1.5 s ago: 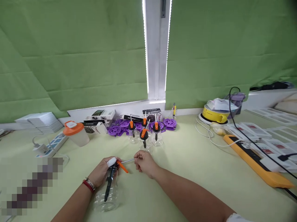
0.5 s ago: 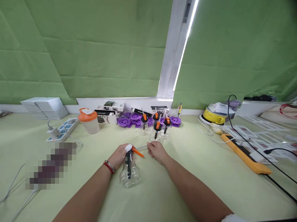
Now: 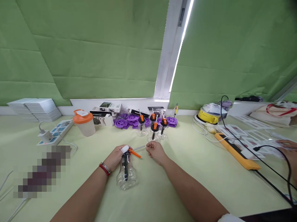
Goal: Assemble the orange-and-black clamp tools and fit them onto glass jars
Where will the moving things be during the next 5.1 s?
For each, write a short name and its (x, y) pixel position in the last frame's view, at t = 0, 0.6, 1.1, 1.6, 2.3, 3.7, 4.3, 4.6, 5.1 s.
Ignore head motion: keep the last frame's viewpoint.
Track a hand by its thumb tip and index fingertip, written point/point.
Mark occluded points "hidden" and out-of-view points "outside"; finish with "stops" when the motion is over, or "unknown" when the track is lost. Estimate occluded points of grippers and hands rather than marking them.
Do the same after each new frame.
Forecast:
black pump head with metal spout: (126, 154) (124, 152) (125, 153) (122, 153) (127, 157) (124, 155) (127, 156) (131, 155) (132, 156)
clear glass jar: (127, 176) (122, 174) (126, 177) (138, 166) (145, 166) (184, 143) stops
orange trigger lever: (134, 152) (132, 151) (134, 152) (129, 144) (134, 146) (127, 143) (132, 143) (133, 146) (135, 170)
black pump cylinder: (126, 173) (123, 171) (125, 174) (135, 163) (144, 163) (138, 153) (142, 155) (144, 155) (144, 157)
left hand: (130, 146)/(133, 149) (127, 144)/(130, 147) (129, 145)/(131, 148) (125, 144)/(125, 144) (129, 148)/(129, 155) (125, 144)/(124, 153) (130, 145)/(128, 154) (132, 144)/(130, 156) (136, 159)/(135, 153)
right hand: (146, 148)/(146, 149) (143, 151)/(144, 150) (147, 145)/(149, 153) (140, 158)/(138, 158) (151, 163)/(146, 155) (181, 149)/(186, 141) (156, 164)/(151, 156) (148, 156)/(142, 155) (146, 158)/(144, 154)

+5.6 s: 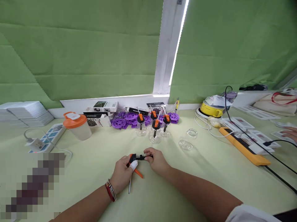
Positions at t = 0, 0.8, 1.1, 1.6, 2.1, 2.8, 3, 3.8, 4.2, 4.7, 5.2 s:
black pump head with metal spout: (133, 158) (133, 158) (133, 157) (133, 157) (132, 158) (124, 156) (123, 156) (121, 154) stops
orange trigger lever: (137, 172) (138, 169) (138, 169) (138, 168) (138, 169) (129, 169) (128, 167) (126, 158) stops
black pump cylinder: (146, 157) (146, 156) (146, 156) (146, 156) (146, 156) (160, 154) (162, 152) (162, 153) (163, 153) (162, 151) (162, 151)
left hand: (137, 161)/(138, 163) (137, 160)/(136, 165) (137, 160)/(136, 165) (136, 160)/(136, 165) (136, 159)/(136, 163) (128, 160)/(126, 157) (128, 160)/(123, 152) (139, 152)/(140, 158) (153, 155)/(154, 157) (147, 155)/(150, 159) (153, 148)/(153, 151)
right hand: (147, 158)/(143, 154) (147, 158)/(143, 157) (147, 158)/(144, 156) (147, 158)/(143, 156) (147, 158)/(143, 156) (158, 156)/(157, 155) (161, 154)/(160, 154) (161, 153)/(160, 154) (161, 154)/(160, 154) (163, 152)/(160, 152) (162, 154)/(159, 149)

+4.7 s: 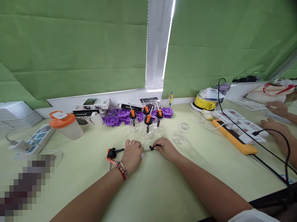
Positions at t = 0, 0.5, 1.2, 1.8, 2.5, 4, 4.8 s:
orange trigger lever: (111, 160) (111, 160) (111, 160) (111, 160) (111, 160) (111, 160) (118, 165)
small metal spring: (147, 150) hidden hidden hidden hidden hidden (153, 144)
left hand: (140, 152)/(143, 155) (145, 144)/(146, 147) (149, 143)/(147, 143) (149, 141)/(150, 144) (145, 142)/(149, 144) (150, 147)/(151, 146) (127, 145)/(126, 139)
right hand: (155, 147)/(152, 148) (155, 149)/(152, 145) (155, 148)/(151, 146) (155, 148)/(151, 146) (156, 149)/(152, 141) (155, 149)/(152, 145) (156, 148)/(154, 142)

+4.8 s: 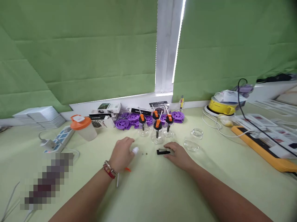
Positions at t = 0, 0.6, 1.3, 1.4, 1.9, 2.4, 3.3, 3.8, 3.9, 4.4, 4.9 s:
black pump head with metal spout: (125, 159) (126, 162) (131, 176) (130, 178) (119, 160) (119, 157) (137, 142) (112, 139) (99, 143) (97, 151) (96, 151)
orange trigger lever: (127, 169) (111, 184) (116, 179) (116, 180) (107, 177) (112, 174) (114, 163) (115, 158) stops
short metal rod: hidden hidden (137, 168) (137, 167) (132, 150) stops
orange-and-black pump head: (158, 125) (158, 125) (158, 125) (158, 125) (158, 125) (158, 125) (158, 125) (158, 125) (158, 124) (160, 124) (137, 165)
clear glass jar: (157, 137) (157, 137) (157, 137) (157, 137) (157, 137) (157, 137) (157, 137) (157, 137) (157, 137) (159, 137) (136, 185)
left hand: (137, 148)/(135, 143) (127, 167)/(128, 152) (128, 181)/(136, 178) (127, 183)/(135, 181) (121, 166)/(121, 163) (122, 162)/(121, 159) (120, 151)/(119, 155) (107, 152)/(109, 148) (98, 153)/(99, 151) (98, 158)/(96, 163) (135, 194)/(131, 150)
right hand: (166, 154)/(164, 148) (149, 165)/(149, 172) (132, 163)/(138, 168) (132, 157)/(136, 162) (134, 159)/(133, 161) (132, 157)/(133, 164) (143, 144)/(144, 151) (143, 136)/(145, 134) (152, 130)/(155, 121) (155, 130)/(160, 118) (126, 186)/(135, 155)

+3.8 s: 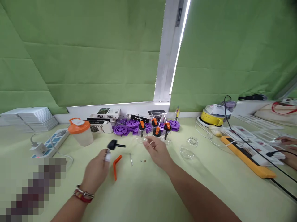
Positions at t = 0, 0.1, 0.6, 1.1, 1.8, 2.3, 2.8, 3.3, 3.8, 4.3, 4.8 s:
black pump head with metal spout: (112, 145) (98, 148) (95, 157) stops
orange-and-black pump head: (157, 131) (157, 131) (158, 131) (138, 172) (127, 181) (126, 181) (126, 180) (123, 177) (109, 169) (119, 183) (122, 186)
clear glass jar: (156, 144) (156, 144) (157, 144) (138, 192) (124, 214) (123, 216) (123, 214) (120, 213) (114, 202) (146, 193) (148, 187)
left hand: (107, 158)/(108, 154) (96, 159)/(96, 157) (95, 165)/(92, 170) (140, 199)/(135, 156) (131, 180)/(137, 176) (130, 180)/(137, 177) (129, 178)/(136, 175) (122, 173)/(131, 172) (106, 163)/(116, 164) (123, 180)/(126, 174) (127, 178)/(126, 186)
right hand: (146, 142)/(146, 140) (153, 136)/(156, 129) (155, 137)/(160, 125) (132, 191)/(139, 160) (149, 170)/(152, 178) (150, 168)/(151, 176) (151, 166)/(152, 173) (153, 169)/(152, 171) (148, 165)/(146, 167) (156, 177)/(144, 182) (155, 207)/(148, 180)

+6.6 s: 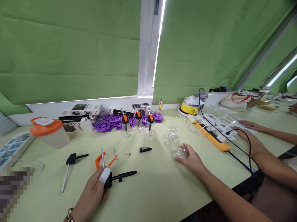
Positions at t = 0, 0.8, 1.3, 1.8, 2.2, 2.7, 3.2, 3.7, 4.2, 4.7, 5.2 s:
orange-and-black pump head: (108, 179) (113, 182) (122, 177) (120, 172) (121, 171) (120, 169) stops
clear glass jar: (178, 149) (166, 141) stops
left hand: (112, 170)/(111, 181) (116, 172)/(118, 182) (119, 191)/(119, 171) (123, 176)/(123, 171) (124, 174)/(124, 172) (124, 173)/(123, 171) stops
right hand: (176, 156)/(181, 145) (141, 182)/(134, 172) (142, 175)/(146, 183) (135, 170)/(132, 163) (133, 170)/(131, 166) (134, 168)/(131, 164) stops

